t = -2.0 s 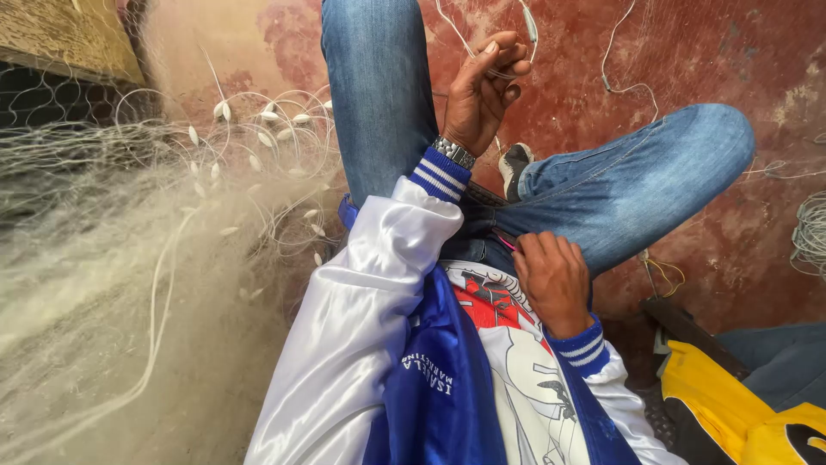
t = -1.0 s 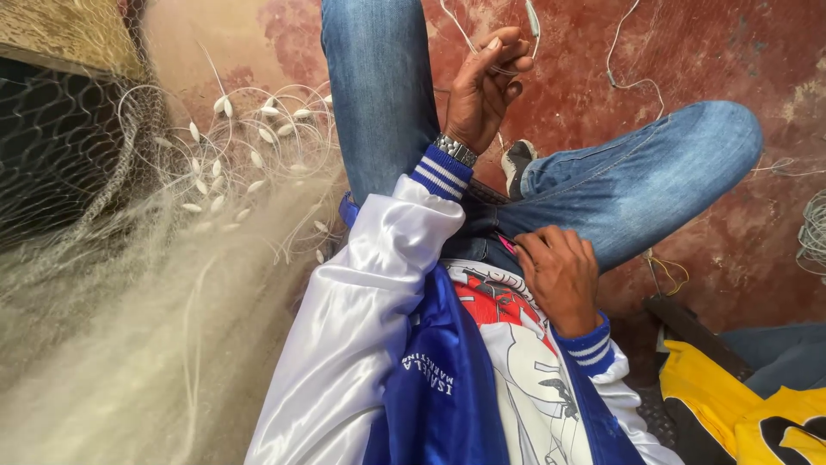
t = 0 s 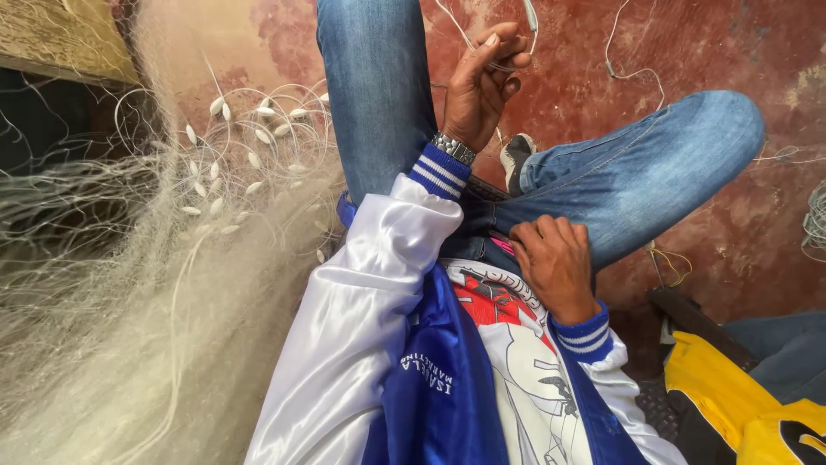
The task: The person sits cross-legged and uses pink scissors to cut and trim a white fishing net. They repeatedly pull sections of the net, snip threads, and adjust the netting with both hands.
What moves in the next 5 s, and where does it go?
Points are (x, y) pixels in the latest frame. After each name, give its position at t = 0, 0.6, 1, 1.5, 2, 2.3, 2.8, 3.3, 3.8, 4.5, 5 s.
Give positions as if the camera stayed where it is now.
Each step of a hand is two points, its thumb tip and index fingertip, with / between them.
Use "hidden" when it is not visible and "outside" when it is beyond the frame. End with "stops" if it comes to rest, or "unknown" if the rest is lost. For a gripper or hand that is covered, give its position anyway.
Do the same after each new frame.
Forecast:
pink netting needle: (503, 245) (512, 253) (538, 261) (643, 133) outside (538, 1) outside outside outside outside outside
white cord with sinker weights: (505, 68) (509, 74) (492, 91) (520, 89) (507, 82) (488, 92) (477, 45) (562, 52) (597, 21) (565, 75) (572, 75)
left hand: (494, 41)/(514, 27) (496, 46)/(510, 36) (475, 68)/(491, 61) (501, 68)/(514, 68) (488, 51)/(495, 42) (454, 54)/(472, 39) (430, 9)/outside (536, 13)/(546, 32) (630, 12)/(587, 26) (571, 37)/(545, 46) (573, 44)/(550, 50)
right hand: (513, 242)/(518, 241) (512, 263)/(518, 254) (525, 264)/(529, 264) (639, 144)/(642, 146) outside (520, 21)/(518, 7) (541, 10)/outside outside outside outside outside

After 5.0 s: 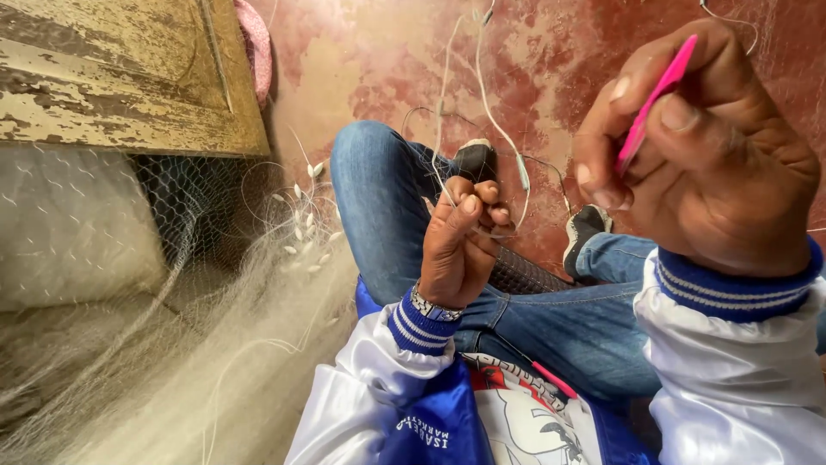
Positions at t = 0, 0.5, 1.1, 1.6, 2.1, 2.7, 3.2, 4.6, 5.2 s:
pink netting needle: (654, 103) (545, 147) (733, 69) (642, 134) (582, 176) (504, 189) (522, 169) (501, 183) (476, 187)
white cord with sinker weights: (481, 229) (484, 230) (484, 228) (483, 230) (477, 227) (464, 225) (474, 221) (473, 223) (475, 229)
left hand: (477, 205)/(465, 206) (493, 210)/(473, 211) (489, 208)/(464, 208) (485, 206)/(461, 206) (490, 209)/(464, 213) (469, 203)/(455, 199) (478, 200)/(478, 180) (472, 198)/(475, 193) (477, 203)/(484, 192)
right hand: (666, 113)/(643, 92) (549, 149)/(528, 151) (756, 74)/(706, 58) (780, 94)/(785, 103) (551, 183)/(537, 160) (500, 196)/(513, 185) (507, 177)/(512, 173) (512, 186)/(510, 178) (475, 195)/(467, 174)

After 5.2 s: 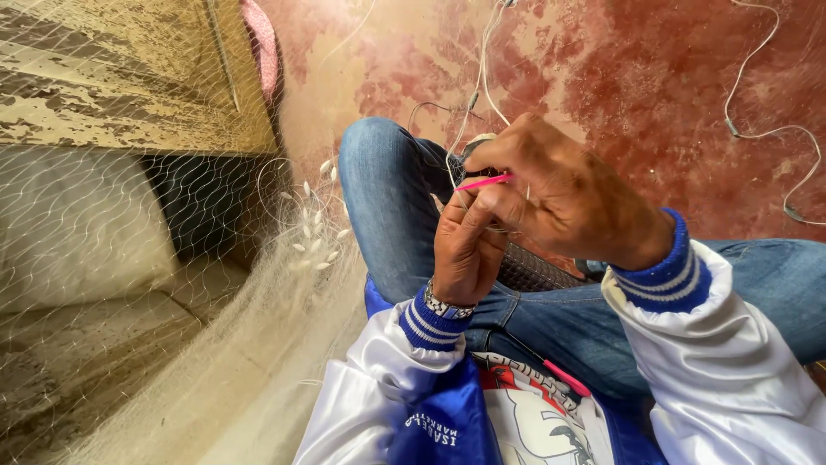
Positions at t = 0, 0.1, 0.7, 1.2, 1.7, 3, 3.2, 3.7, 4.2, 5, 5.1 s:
pink netting needle: (487, 182) (469, 189) (536, 192) (558, 179) (570, 185) (510, 177) (528, 143) (548, 116) (516, 118) (561, 122) (549, 146)
white cord with sinker weights: (485, 225) (485, 225) (484, 215) (485, 218) (481, 177) (492, 144) (496, 142) (499, 151) (496, 159) (495, 151) (492, 152)
left hand: (486, 199)/(494, 187) (482, 201)/(489, 188) (484, 187)/(487, 180) (488, 191)/(491, 185) (488, 150)/(489, 145) (505, 129)/(503, 130) (497, 118)/(502, 137) (497, 125)/(497, 149) (496, 133)/(496, 150) (487, 114)/(488, 145) (488, 114)/(485, 144)
right hand: (485, 191)/(477, 169) (474, 195)/(460, 183) (531, 196)/(518, 188) (558, 189)/(517, 173) (567, 194)/(555, 181) (511, 188)/(491, 178) (534, 152)/(513, 137) (531, 123)/(539, 112) (527, 124)/(529, 105) (559, 141)/(559, 114) (557, 161)/(552, 142)

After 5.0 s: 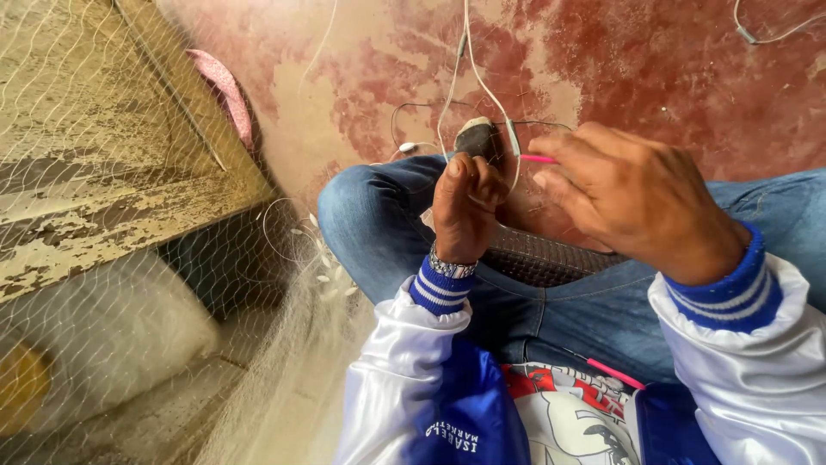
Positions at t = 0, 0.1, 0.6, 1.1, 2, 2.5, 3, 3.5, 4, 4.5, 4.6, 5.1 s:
pink netting needle: (541, 159) (535, 180) (489, 261) (567, 133) (508, 165) (496, 174) (511, 163) (512, 163) (504, 168) (506, 168) stops
white cord with sinker weights: (478, 198) (474, 198) (472, 196) (465, 192) (466, 190) (466, 183) (464, 183) (464, 187) (473, 194) (476, 193) (476, 193) (473, 187)
left hand: (458, 163)/(469, 190) (459, 161)/(466, 190) (462, 159)/(467, 192) (437, 155)/(453, 158) (433, 153)/(448, 156) (434, 153)/(448, 156) (424, 155)/(441, 166) (424, 156)/(439, 172) (448, 159)/(462, 142) (473, 160)/(483, 144) (476, 161)/(485, 149) (461, 155)/(472, 149)
right hand: (543, 182)/(536, 149) (547, 196)/(537, 174) (511, 259)/(505, 255) (555, 158)/(558, 112) (526, 165)/(522, 157) (510, 175)/(504, 163) (522, 172)/(520, 155) (529, 168)/(524, 155) (500, 176)/(505, 168) (499, 177)/(513, 170) (498, 178)/(512, 169) (503, 172)/(521, 171)

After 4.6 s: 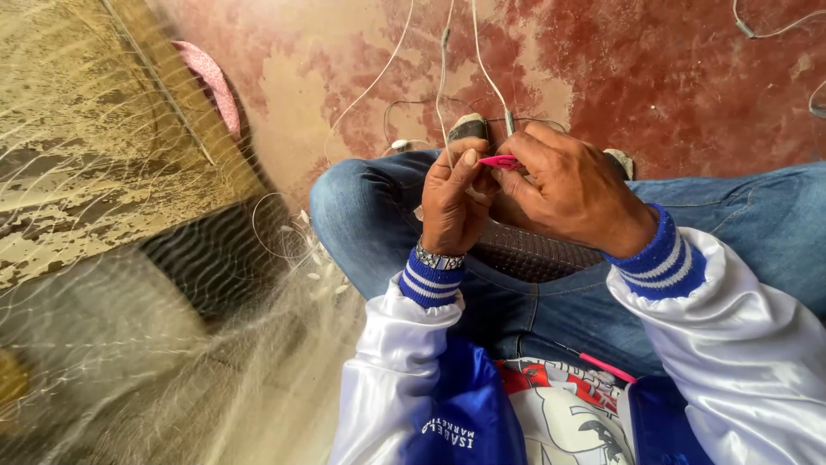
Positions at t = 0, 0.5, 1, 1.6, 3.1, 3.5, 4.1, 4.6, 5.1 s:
pink netting needle: (501, 160) (507, 159) (510, 157) (512, 153) (461, 193) (439, 300) (512, 139) (502, 135) (498, 177)
left hand: (470, 154)/(480, 142) (456, 147)/(467, 141) (454, 147)/(462, 138) (454, 146)/(462, 134) (468, 172)/(451, 163) (459, 149)/(443, 162) (463, 154)/(459, 171) stops
right hand: (493, 170)/(507, 161) (498, 164)/(516, 163) (495, 160)/(519, 164) (501, 158)/(522, 163) (458, 200)/(448, 189) (452, 306)/(427, 301) (507, 143)/(498, 138) (509, 135)/(508, 131) (497, 191)/(478, 171)

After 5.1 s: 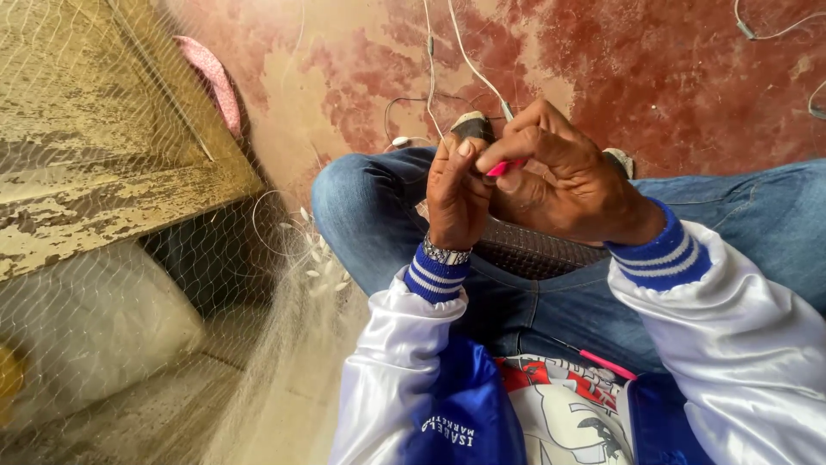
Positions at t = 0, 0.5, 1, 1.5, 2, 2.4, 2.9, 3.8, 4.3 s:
pink netting needle: (505, 167) (563, 128) (556, 145) (549, 150) (496, 194) (516, 137) (510, 151) (493, 181) (534, 156)
left hand: (468, 147)/(460, 162) (477, 156)/(459, 166) (485, 158)/(461, 164) (500, 163)/(464, 163) (495, 161)/(461, 160) (487, 157)/(459, 162) (481, 155)/(458, 161) (487, 154)/(460, 163) (479, 157)/(458, 165)
right hand: (503, 181)/(484, 160) (542, 139)/(537, 123) (531, 159)/(541, 174) (528, 167)/(512, 171) (507, 205)/(495, 198) (531, 146)/(517, 134) (529, 152)/(517, 147) (495, 194)/(482, 183) (525, 168)/(536, 159)

